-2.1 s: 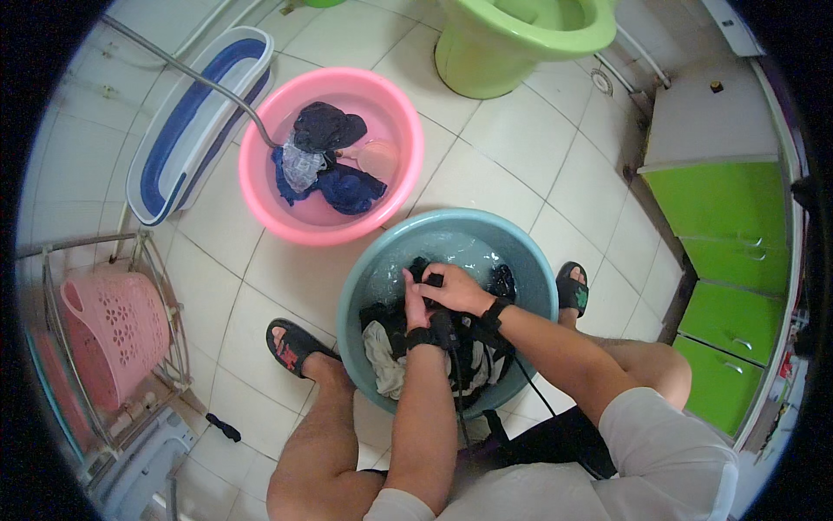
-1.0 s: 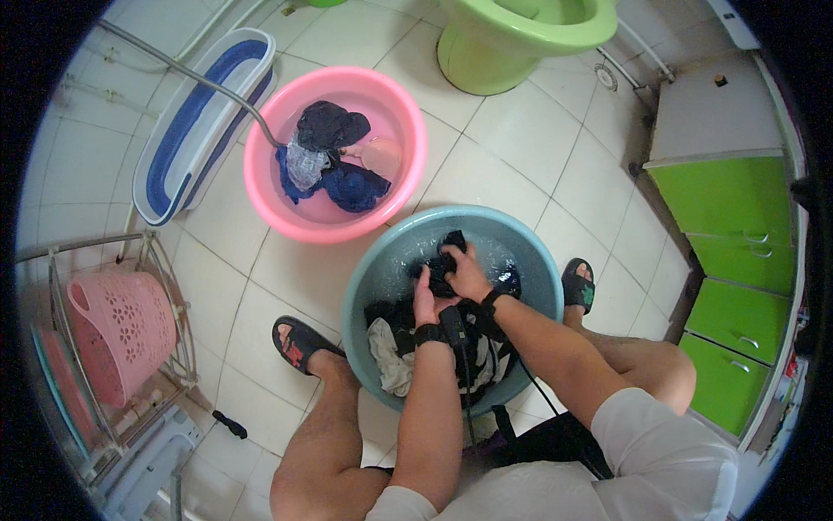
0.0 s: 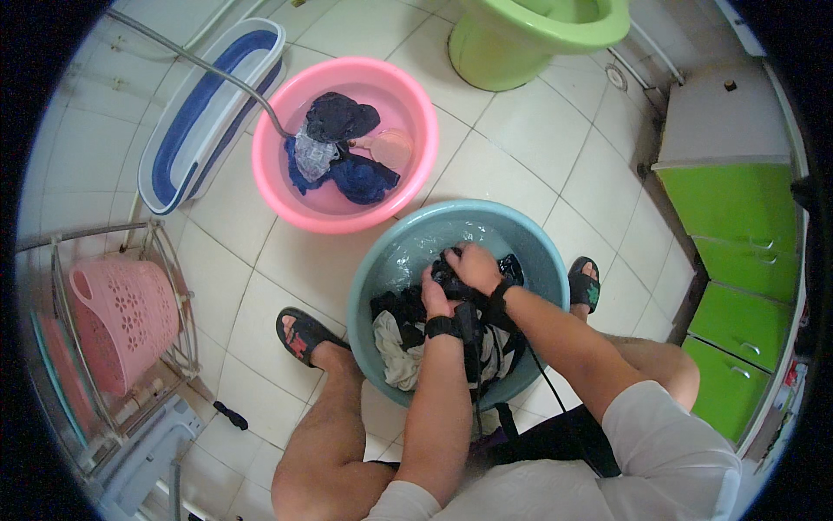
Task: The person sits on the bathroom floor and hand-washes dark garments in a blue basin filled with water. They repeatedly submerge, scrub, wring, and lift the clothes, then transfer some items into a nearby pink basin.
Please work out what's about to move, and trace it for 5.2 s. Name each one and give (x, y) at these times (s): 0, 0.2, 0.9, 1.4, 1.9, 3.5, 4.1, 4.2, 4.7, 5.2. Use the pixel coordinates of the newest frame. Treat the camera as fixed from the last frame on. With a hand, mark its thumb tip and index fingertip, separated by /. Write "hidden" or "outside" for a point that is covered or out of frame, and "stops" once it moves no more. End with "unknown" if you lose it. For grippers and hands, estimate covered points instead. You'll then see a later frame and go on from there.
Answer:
right hand: (445, 252)/(454, 256) (462, 258)/(463, 229) (455, 266)/(455, 243) (461, 247)/(466, 229) (445, 257)/(449, 256) (453, 265)/(450, 256) (443, 270)/(444, 254) (436, 271)/(440, 258) (443, 273)/(447, 250) (460, 259)/(469, 231)

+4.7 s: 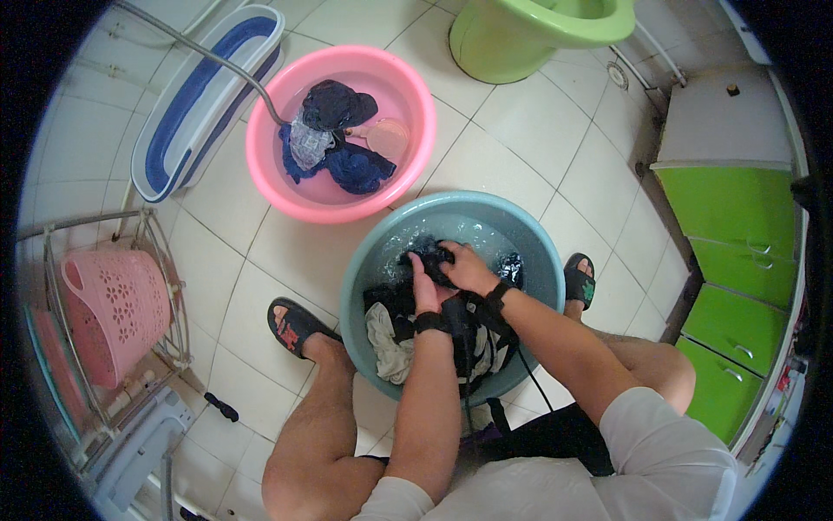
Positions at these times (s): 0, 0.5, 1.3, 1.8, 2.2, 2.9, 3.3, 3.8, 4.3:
small black garment: (433, 262) (444, 260) (445, 253) (468, 258) (507, 263) (512, 311) (497, 300) (496, 295) (506, 273)
left hand: (410, 251)/(437, 247) (421, 258)/(440, 255) (453, 272)/(416, 259) (475, 297)/(455, 239) (505, 334)/(504, 239) (506, 351)/(543, 330) (484, 337)/(514, 315) (491, 327)/(514, 305) (505, 355)/(540, 314)
right hand: (438, 266)/(442, 243) (455, 252)/(464, 224) (462, 270)/(457, 241) (476, 262)/(484, 257) (566, 299)/(544, 312) (615, 345)/(548, 310) (527, 390)/(493, 322) (494, 393)/(480, 332) (512, 338)/(510, 325)

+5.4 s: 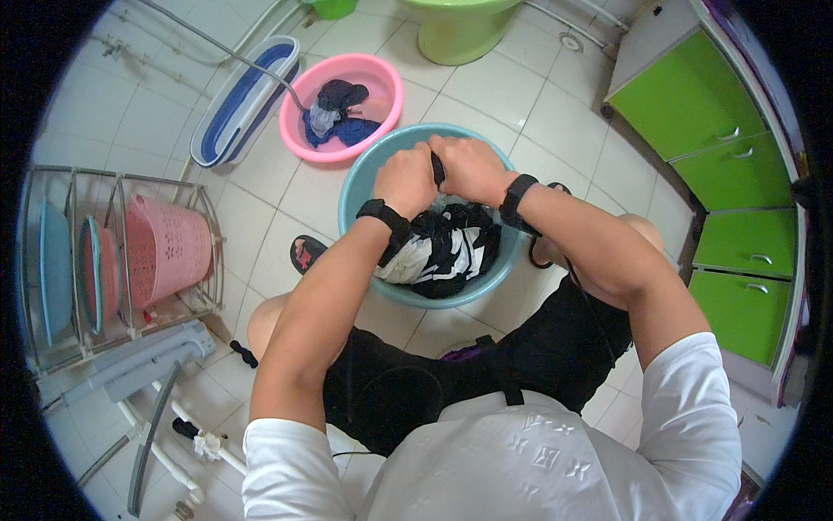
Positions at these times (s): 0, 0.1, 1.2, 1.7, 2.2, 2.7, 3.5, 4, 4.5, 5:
small black garment: (436, 168) (435, 163) (439, 167) (440, 186) (348, 119) stops
black garment with white stripes: (454, 250) (454, 250) (454, 250) (454, 250) (454, 250) (454, 250) (440, 231) (442, 239) (420, 224) (397, 177)
white garment: (405, 262) (405, 262) (405, 262) (405, 262) (405, 262) (391, 253) (459, 187) (456, 200) (461, 193) hidden
left hand: (425, 171)/(420, 162) (421, 169)/(416, 158) (436, 191)/(427, 186) (441, 207)/(426, 189) (361, 137)/(346, 133) (383, 246)/(379, 229) (435, 268)/(410, 245) (435, 276)/(416, 256) (384, 213)/(394, 217) (381, 153)/(395, 151)
right hand: (439, 178)/(437, 153) (435, 179)/(433, 150) (448, 165)/(441, 151) (451, 197)/(435, 164) (482, 213)/(475, 186) (413, 269)/(406, 259) (501, 206)/(495, 180) (492, 193)/(496, 184) (504, 187)/(509, 168) (440, 201)/(444, 173)

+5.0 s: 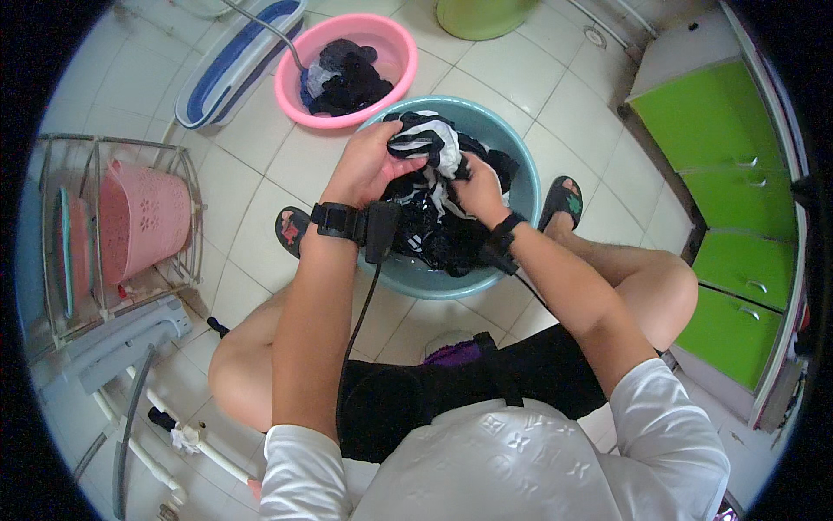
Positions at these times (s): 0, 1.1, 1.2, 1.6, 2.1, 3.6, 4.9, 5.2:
large black garment: (450, 244) (426, 216) (441, 214) (479, 189) (478, 152) (327, 189) (427, 194) (404, 157)
black garment with white stripes: (426, 155) (441, 162) (441, 162) (441, 162) (441, 162) (464, 159) (446, 140) (432, 150)
left hand: (394, 123)/(408, 122) (386, 182)/(375, 181) (378, 174)/(370, 174) (372, 174)/(362, 165) (379, 182)/(368, 180) (225, 211)/(218, 163) (370, 158)/(371, 140) (314, 145)/(321, 133)
right hand: (449, 182)/(456, 152) (487, 222)/(488, 221) (500, 196)/(503, 197) (537, 135)/(529, 140) (519, 86)/(500, 83) (450, 189)/(454, 153) (448, 158)/(456, 128) (448, 190)/(444, 159)

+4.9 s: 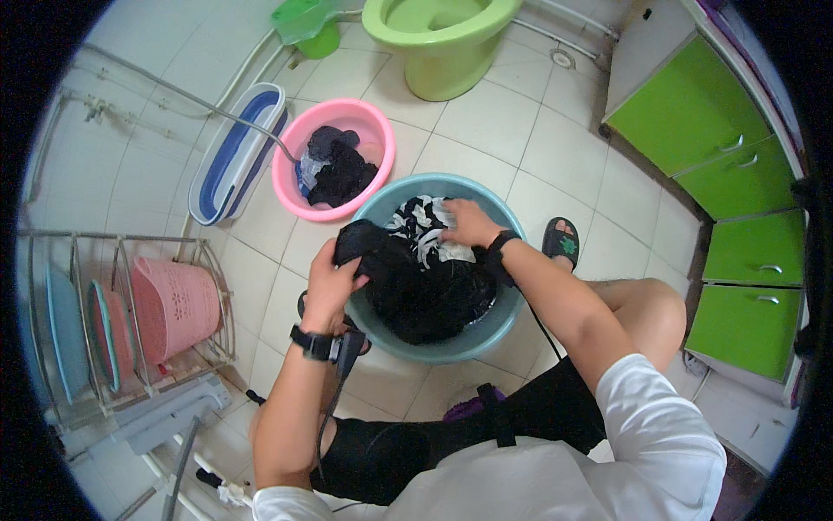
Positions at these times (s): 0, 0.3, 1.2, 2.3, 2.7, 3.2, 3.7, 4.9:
large black garment: (406, 287) (381, 262) (338, 237) (310, 228) (320, 228) (303, 223) (297, 219) (283, 215)
black garment with white stripes: (424, 224) (421, 226) (434, 301) (413, 307) (422, 306) (430, 309) (430, 309) (420, 313)
white garment: (456, 249) (449, 254) (451, 248) (451, 248) (451, 248) (434, 240) (468, 277) (472, 309)
left hand: (357, 257)/(357, 239) (307, 256)/(312, 242) (287, 241)/(291, 220) (268, 238)/(271, 212) (277, 236)/(282, 213) (263, 236)/(265, 213) (262, 230)/(265, 205) (246, 234)/(247, 208)
right hand: (436, 233)/(439, 201) (446, 258)/(438, 228) (467, 342)/(447, 329) (450, 357)/(441, 348) (453, 358)/(436, 344) (448, 246)/(429, 215) (476, 274)/(490, 267) (397, 275)/(402, 247)

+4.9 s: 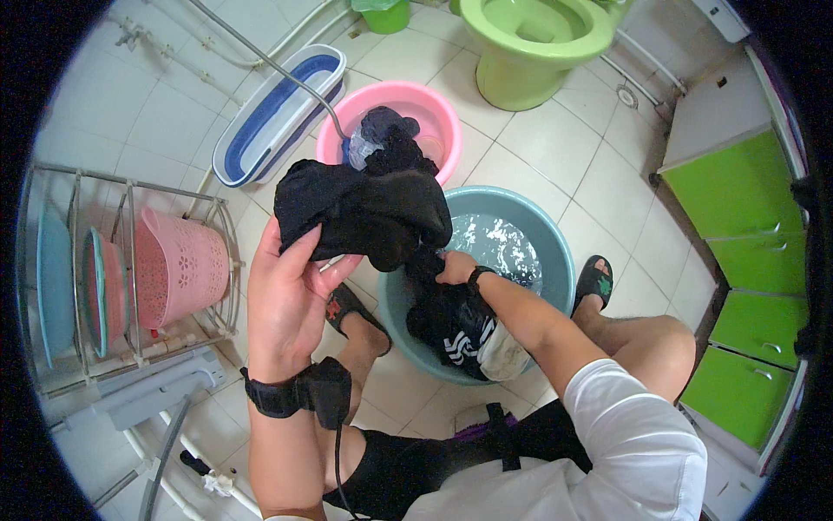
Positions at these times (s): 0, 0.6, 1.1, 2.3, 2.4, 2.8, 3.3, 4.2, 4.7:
large black garment: (364, 212) (406, 222) (446, 227) (434, 199) (443, 205) (462, 218) (458, 209) (457, 209) (476, 227)
left hand: (313, 227)/(316, 191) (354, 228)/(361, 194) (404, 214)/(417, 200) (391, 209)/(402, 193) (398, 213)/(410, 197) (424, 219)/(434, 205) (421, 212)/(429, 200) (423, 211)/(430, 199) (435, 224)/(442, 208)
right hand: (432, 281)/(440, 252) (465, 372)/(449, 355) (481, 276)/(474, 269) (457, 374)/(454, 359) (472, 384)/(459, 371) (479, 373)/(461, 361) (459, 367)/(452, 355) (520, 310)/(525, 308) (500, 361)/(492, 341)

